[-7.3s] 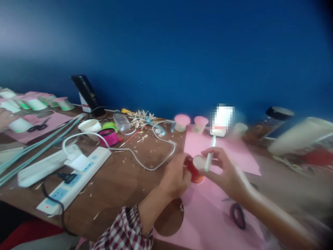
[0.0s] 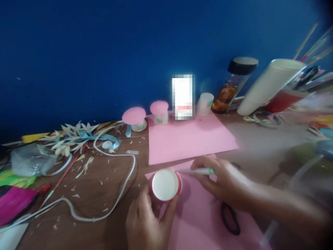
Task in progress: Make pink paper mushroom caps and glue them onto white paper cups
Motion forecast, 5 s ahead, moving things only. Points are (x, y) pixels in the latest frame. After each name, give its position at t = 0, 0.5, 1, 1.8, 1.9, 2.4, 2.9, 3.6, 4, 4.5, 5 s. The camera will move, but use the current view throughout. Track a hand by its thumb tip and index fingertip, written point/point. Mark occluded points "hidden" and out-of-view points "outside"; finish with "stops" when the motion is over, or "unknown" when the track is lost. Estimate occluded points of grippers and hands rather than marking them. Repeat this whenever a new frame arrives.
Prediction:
red paper cup: (166, 185) (166, 184) (166, 185) (166, 186) (166, 185) (167, 191) (167, 193) (166, 195) (164, 198) (165, 198) (166, 191)
white pen with green end: (195, 172) (202, 180) (206, 196) (224, 210) (225, 204) (166, 163) (166, 164) (167, 162) (167, 159) outside (215, 235)
left hand: (173, 193)/(152, 182) (176, 195)/(152, 181) (176, 196)/(154, 182) (175, 197)/(154, 180) (174, 196)/(154, 179) (169, 199)/(155, 181) (169, 202)/(156, 182) (163, 210)/(162, 180) (167, 214)/(162, 177) (169, 215)/(160, 179) (168, 208)/(160, 175)
right hand: (199, 173)/(194, 171) (206, 183)/(201, 182) (211, 199)/(206, 198) (222, 216)/(208, 204) (223, 213)/(209, 201) (159, 207)/(158, 171) (161, 199)/(157, 174) (159, 197)/(158, 169) (158, 209)/(158, 170) outside/(235, 234) (211, 235)/(204, 223)

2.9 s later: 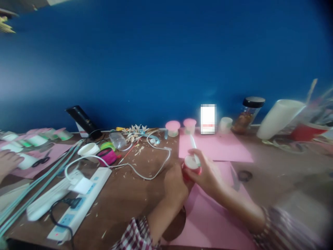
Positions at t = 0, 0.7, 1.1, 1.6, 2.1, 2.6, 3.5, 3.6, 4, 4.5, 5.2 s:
white pen with green end: (194, 149) (194, 148) (195, 146) (240, 185) (221, 194) (219, 179) (216, 181) (216, 182) (216, 186) stops
left hand: (192, 175)/(185, 162) (189, 175)/(190, 158) stops
right hand: (189, 167)/(189, 152) (187, 168)/(189, 151) (187, 172)/(190, 150) (234, 185)/(227, 173) (218, 193)/(214, 187) (216, 177)/(213, 177) (214, 180)/(212, 179) (213, 181)/(212, 180) (214, 185)/(211, 184) (214, 187)/(212, 186) (212, 186)/(210, 187)

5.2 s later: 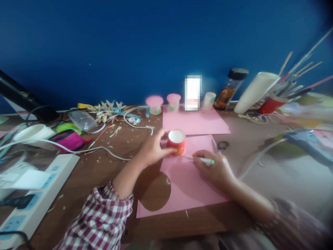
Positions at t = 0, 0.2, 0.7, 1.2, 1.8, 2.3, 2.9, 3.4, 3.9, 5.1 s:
white pen with green end: (200, 159) (199, 160) (193, 161) (200, 162) (225, 162) (198, 126) (181, 102) (162, 116) (164, 118) (178, 103)
right hand: (196, 158)/(194, 159) (195, 158)/(193, 159) (192, 160)/(188, 161) (197, 161)/(195, 160) (210, 159)/(208, 156) unknown

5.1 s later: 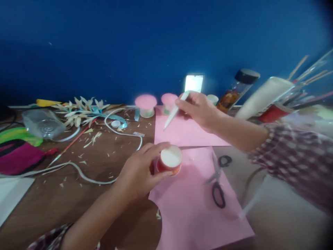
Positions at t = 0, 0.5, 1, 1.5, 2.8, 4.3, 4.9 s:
white pen with green end: (176, 110) (181, 110) (178, 111) (158, 124) (150, 134) (201, 127) (199, 183)
right hand: (175, 100)/(180, 104) (181, 101)/(184, 104) (175, 104)/(179, 109) (154, 116)/(159, 118) (148, 141)/(150, 141) (202, 118)/(204, 122) (199, 184)/(173, 164)

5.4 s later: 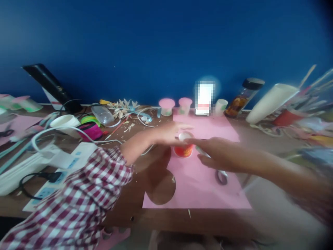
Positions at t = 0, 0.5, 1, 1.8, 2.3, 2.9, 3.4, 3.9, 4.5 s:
red paper cup: (184, 145) (181, 145) (179, 147) (177, 144) (177, 144) (180, 146) (181, 145) (183, 144) (185, 143)
white pen with green end: (202, 151) (217, 168) (172, 172) (170, 159) (169, 160) (171, 165) (178, 171) (188, 176) (223, 175)
left hand: (189, 146)/(196, 130) (184, 147)/(194, 137) (184, 149)/(194, 137) (183, 147)/(186, 143) (183, 146)/(187, 142) (183, 148)/(192, 137) (184, 148)/(193, 137) (186, 147)/(194, 137) (187, 145)/(195, 135)
right hand: (201, 153)/(186, 141) (206, 173)/(201, 165) (174, 173)/(168, 169) (172, 158)/(168, 155) (172, 159)/(168, 158) (174, 164)/(171, 166) (181, 172)/(179, 175) (189, 177)/(186, 176) (224, 201)/(213, 175)

